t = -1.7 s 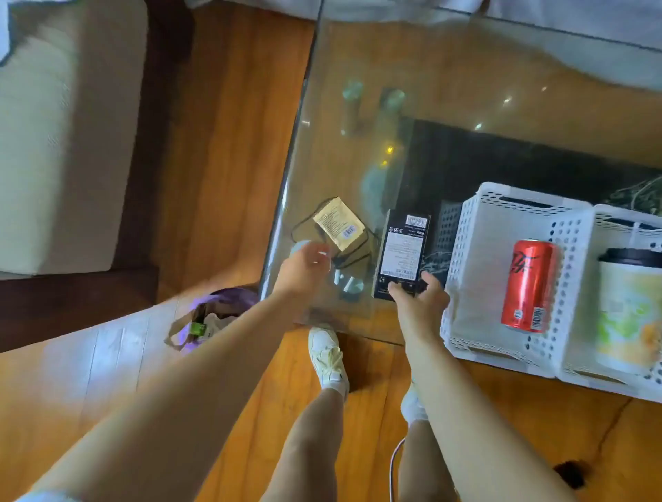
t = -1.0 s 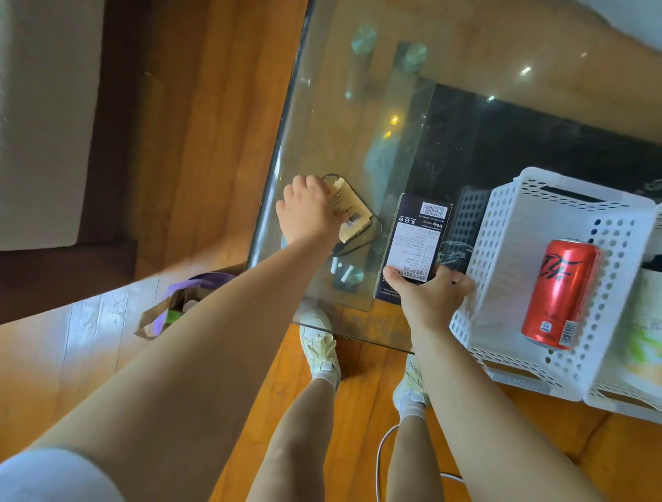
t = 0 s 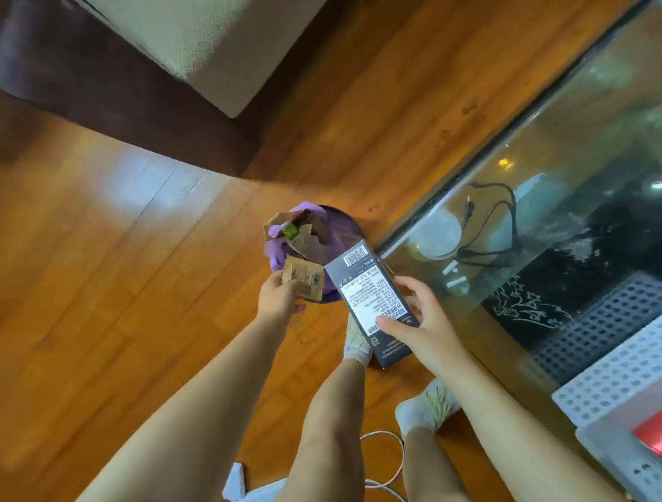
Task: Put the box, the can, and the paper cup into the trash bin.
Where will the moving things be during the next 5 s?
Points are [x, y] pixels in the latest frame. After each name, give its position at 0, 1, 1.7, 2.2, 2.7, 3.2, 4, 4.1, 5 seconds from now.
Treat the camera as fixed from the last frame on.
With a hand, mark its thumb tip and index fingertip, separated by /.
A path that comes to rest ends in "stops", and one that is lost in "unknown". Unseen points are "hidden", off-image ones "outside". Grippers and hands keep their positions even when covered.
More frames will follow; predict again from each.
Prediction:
black box with white label: [372, 302] [325, 271] stops
red soda can: [651, 433] [651, 433] [651, 433] [654, 399] outside [557, 421] [267, 263] [279, 260] [298, 264]
paper cup with black lid: outside outside outside outside outside outside [330, 244] [327, 242] [323, 240]
left hand: [300, 286]/[301, 274] [401, 303]/[410, 293] outside outside outside [627, 497]/[560, 398] [272, 283]/[243, 251] [285, 281]/[259, 247] [293, 301]/[259, 274]
right hand: [376, 318]/[393, 277] [500, 345]/[498, 318] outside outside outside outside [316, 267]/[339, 194] [319, 265]/[330, 198] [337, 293]/[334, 224]

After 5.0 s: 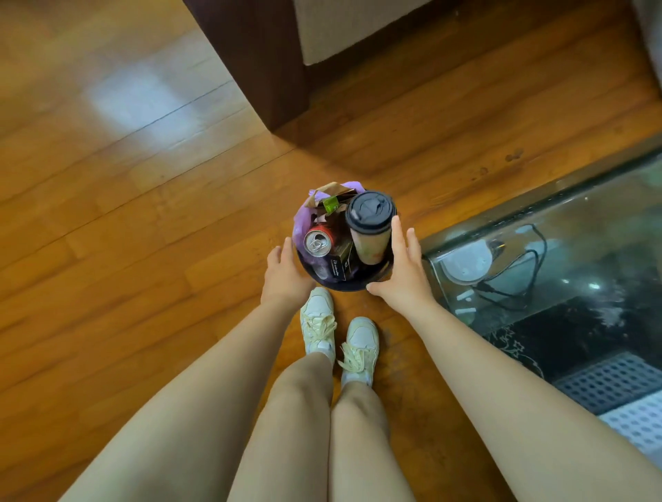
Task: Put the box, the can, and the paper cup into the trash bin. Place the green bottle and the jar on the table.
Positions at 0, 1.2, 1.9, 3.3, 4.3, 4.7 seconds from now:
left hand: [316, 276]/[285, 237] outside outside outside outside outside
right hand: [370, 283]/[396, 213] outside outside outside outside outside

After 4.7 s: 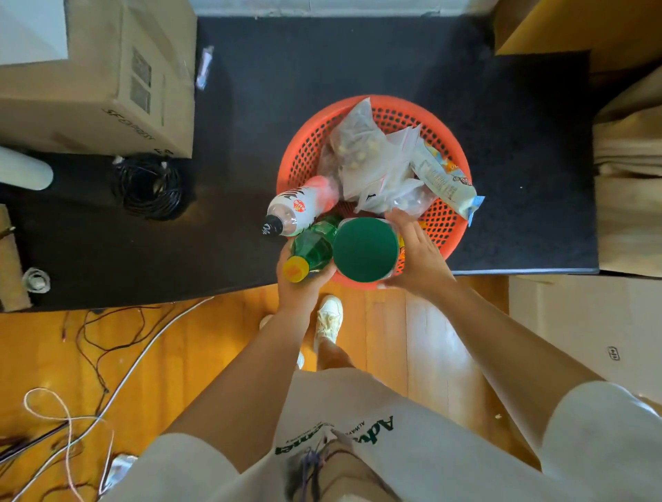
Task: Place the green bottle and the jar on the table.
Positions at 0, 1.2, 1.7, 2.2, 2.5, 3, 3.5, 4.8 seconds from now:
green bottle with yellow cap: [311, 248] [268, 279] [241, 486] outside outside outside outside outside
clear jar with green lid: [366, 249] [433, 374] outside outside outside outside outside outside
left hand: [335, 263]/[312, 241] [256, 252]/[290, 242] [267, 488]/[299, 464] outside outside outside outside outside
right hand: [375, 288]/[388, 213] [423, 410]/[479, 362] outside outside outside outside outside outside

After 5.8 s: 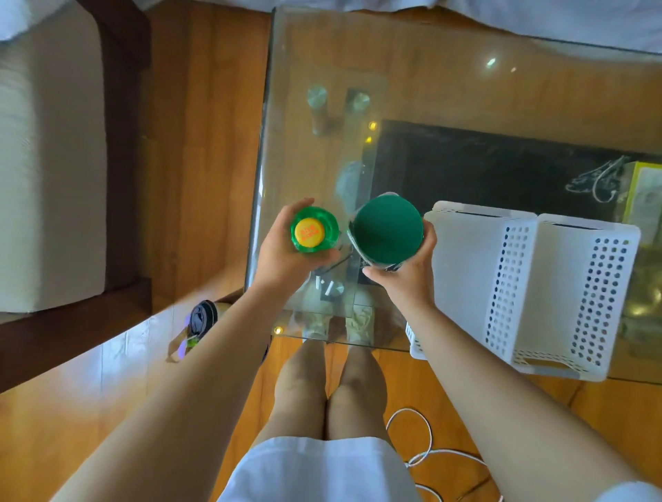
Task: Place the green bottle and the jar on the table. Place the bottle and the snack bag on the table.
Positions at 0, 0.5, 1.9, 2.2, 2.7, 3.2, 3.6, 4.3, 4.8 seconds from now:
left hand: [338, 256]/[310, 199] [313, 308]/[301, 290] outside outside outside outside outside outside outside
right hand: [365, 269]/[415, 220] [409, 315]/[424, 295] outside outside outside outside outside outside outside

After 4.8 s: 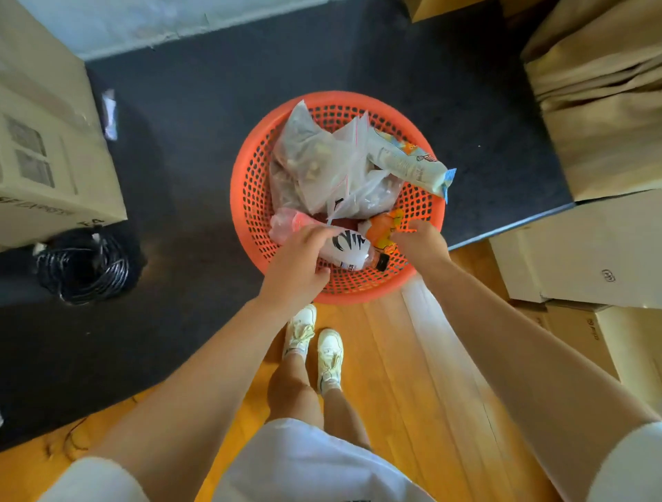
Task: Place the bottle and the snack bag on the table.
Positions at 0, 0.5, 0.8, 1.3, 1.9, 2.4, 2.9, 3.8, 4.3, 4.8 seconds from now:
clear pink bottle with black cap: [326, 241] [327, 243] [329, 249] [351, 263] outside outside outside outside outside outside
orange snack bag: [384, 229] [383, 221] [391, 219] [489, 333] outside outside outside outside outside outside
left hand: [324, 267]/[338, 229] [325, 252]/[343, 220] [324, 264]/[340, 226] [362, 316]/[355, 256] outside outside outside outside outside outside
right hand: [393, 235]/[399, 227] [368, 225]/[392, 227] [399, 222]/[408, 205] [492, 344]/[488, 317] outside outside outside outside outside outside

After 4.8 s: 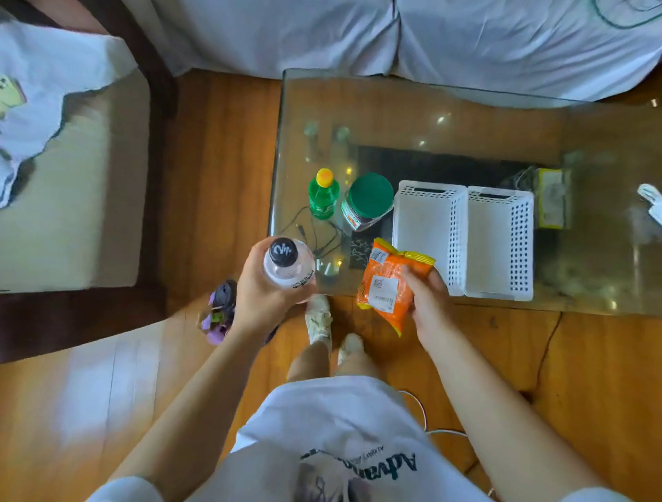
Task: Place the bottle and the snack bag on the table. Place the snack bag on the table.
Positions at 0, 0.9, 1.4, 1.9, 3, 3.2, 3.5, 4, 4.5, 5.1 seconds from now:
clear pink bottle with black cap: [289, 264] [318, 238] [318, 242] [318, 242] hidden hidden hidden hidden hidden hidden
orange snack bag: [392, 284] [353, 263] [357, 261] [357, 261] hidden hidden hidden hidden hidden hidden
left hand: [316, 288]/[288, 246] [335, 252]/[317, 223] [332, 264]/[289, 225] [287, 360]/[281, 346] outside outside outside outside outside outside
right hand: [398, 265]/[400, 265] [355, 248]/[363, 251] [364, 254]/[373, 247] [398, 305]/[390, 302] outside outside outside outside outside outside

